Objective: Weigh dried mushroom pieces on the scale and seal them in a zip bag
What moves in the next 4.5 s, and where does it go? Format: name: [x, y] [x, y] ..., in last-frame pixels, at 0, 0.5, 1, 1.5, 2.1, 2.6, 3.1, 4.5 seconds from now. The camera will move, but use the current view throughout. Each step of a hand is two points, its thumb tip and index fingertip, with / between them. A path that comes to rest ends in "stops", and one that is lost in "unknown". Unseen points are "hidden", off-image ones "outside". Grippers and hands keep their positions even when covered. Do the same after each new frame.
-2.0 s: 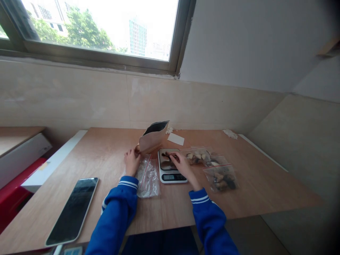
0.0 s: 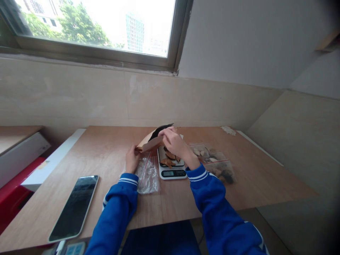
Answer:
brown kraft paper pouch: [154, 139] [158, 148] [156, 147] [156, 145] [151, 133] stops

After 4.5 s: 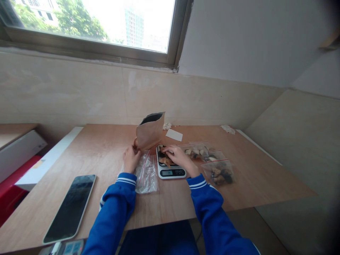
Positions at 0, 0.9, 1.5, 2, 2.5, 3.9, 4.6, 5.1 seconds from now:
brown kraft paper pouch: [150, 131] [150, 131] [149, 131] [150, 131] [149, 131] [142, 130] stops
curved dried mushroom piece: hidden hidden hidden [187, 154] [188, 167] [188, 163] stops
left hand: [139, 150]/[136, 147] [139, 151]/[136, 148] [139, 151]/[136, 148] [139, 150]/[137, 148] [139, 150]/[136, 148] [129, 148]/[126, 145] [141, 166]/[138, 169] [144, 172]/[139, 176]
right hand: [167, 152]/[162, 152] [180, 163]/[179, 159] [180, 149]/[178, 147] [187, 150]/[184, 148] [197, 168]/[191, 165] [196, 169]/[191, 169] [193, 172]/[192, 165] [193, 172]/[191, 167]

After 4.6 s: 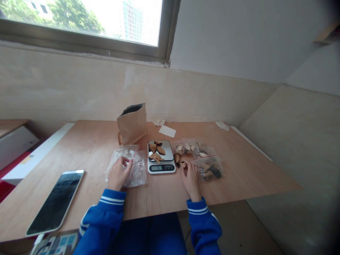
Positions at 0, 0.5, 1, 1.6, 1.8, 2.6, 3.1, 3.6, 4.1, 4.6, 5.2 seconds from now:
clear zip bag with red seal: hidden hidden hidden hidden hidden [127, 163] [126, 163] [123, 151] [145, 147] [130, 145] [136, 146]
left hand: [131, 161]/[128, 164] [134, 167]/[129, 171] [132, 166]/[129, 170] [132, 166]/[130, 171] [132, 166]/[129, 171] [132, 166]/[129, 171] [132, 166]/[129, 171] [133, 163]/[131, 172] [127, 157]/[128, 169] [129, 148]/[128, 159] [138, 146]/[136, 156]
right hand: [182, 167]/[183, 161] [183, 167]/[182, 163] [178, 154]/[176, 151] [182, 161]/[178, 158] [183, 164]/[179, 162] [184, 165]/[185, 162] [179, 155]/[176, 153] [172, 164]/[168, 162] [161, 152]/[159, 160] [175, 154]/[170, 151] [157, 159]/[156, 150]

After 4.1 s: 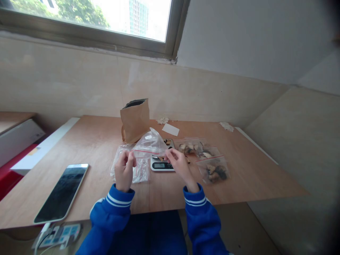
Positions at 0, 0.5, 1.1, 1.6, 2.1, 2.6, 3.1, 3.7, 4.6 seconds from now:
clear zip bag with red seal: [150, 144] [134, 142] [141, 143] [141, 143] [141, 144] [148, 146] [149, 153] [138, 143] [143, 148]
bunch of dried mushroom pieces: [164, 151] [164, 151] [161, 149] [162, 150] [162, 143] [154, 146] [150, 148] [157, 147] [144, 146]
left hand: [132, 153]/[132, 165] [134, 144]/[133, 155] [143, 143]/[141, 152] [144, 144]/[141, 153] [145, 144]/[143, 152] [151, 148]/[151, 156] [148, 147]/[147, 158] [136, 147]/[137, 157] [136, 147]/[140, 146]
right hand: [165, 150]/[163, 158] [178, 152]/[174, 149] [160, 157]/[159, 147] [162, 155]/[161, 151] [165, 146]/[166, 142] [153, 141]/[154, 146] [147, 133]/[151, 133] [156, 152]/[154, 147] [162, 127]/[156, 133]

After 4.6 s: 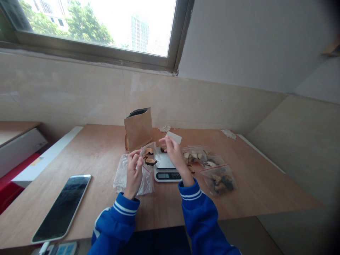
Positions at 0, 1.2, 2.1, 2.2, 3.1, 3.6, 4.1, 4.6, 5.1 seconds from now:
clear zip bag with red seal: [147, 157] [146, 161] [156, 168] [161, 164] [158, 166] [157, 169] [159, 169] stops
bunch of dried mushroom pieces: [150, 157] [148, 163] [159, 171] [162, 168] [159, 169] [160, 172] [161, 172] stops
left hand: [140, 157]/[144, 156] [137, 155]/[143, 155] [136, 153]/[148, 156] [145, 158]/[152, 155] [142, 156]/[145, 160] [142, 158]/[145, 159] [144, 160]/[145, 161] [145, 160]/[146, 163] [148, 162]/[148, 162]
right hand: [166, 136]/[159, 142] [144, 156]/[140, 150] [169, 150]/[166, 152] [174, 149]/[171, 151] [176, 158]/[166, 162] [174, 162]/[171, 161] [177, 162]/[174, 163] [177, 162]/[175, 164] [172, 163]/[171, 163]

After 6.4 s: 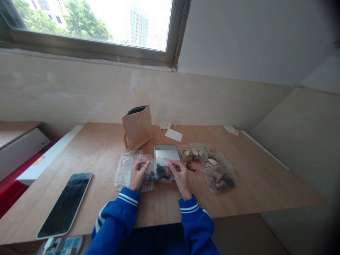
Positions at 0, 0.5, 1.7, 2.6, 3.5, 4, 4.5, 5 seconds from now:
clear zip bag with red seal: [160, 171] [160, 172] [160, 173] [160, 174] [160, 174] [171, 169] [197, 153] [198, 154]
bunch of dried mushroom pieces: [162, 172] [162, 172] [162, 174] [161, 177] [161, 176] [174, 172] [198, 156] [199, 156]
left hand: [150, 161]/[149, 161] [152, 163]/[151, 162] [156, 165]/[155, 166] [158, 168]/[158, 169] [147, 161]/[154, 171] [144, 161]/[156, 167] [148, 163]/[154, 175] [140, 151]/[133, 143]
right hand: [169, 162]/[168, 162] [171, 162]/[171, 164] [166, 165]/[166, 167] [162, 168]/[162, 169] [169, 165]/[165, 170] [186, 151]/[181, 158] [210, 145]/[211, 142] [192, 170]/[186, 169]

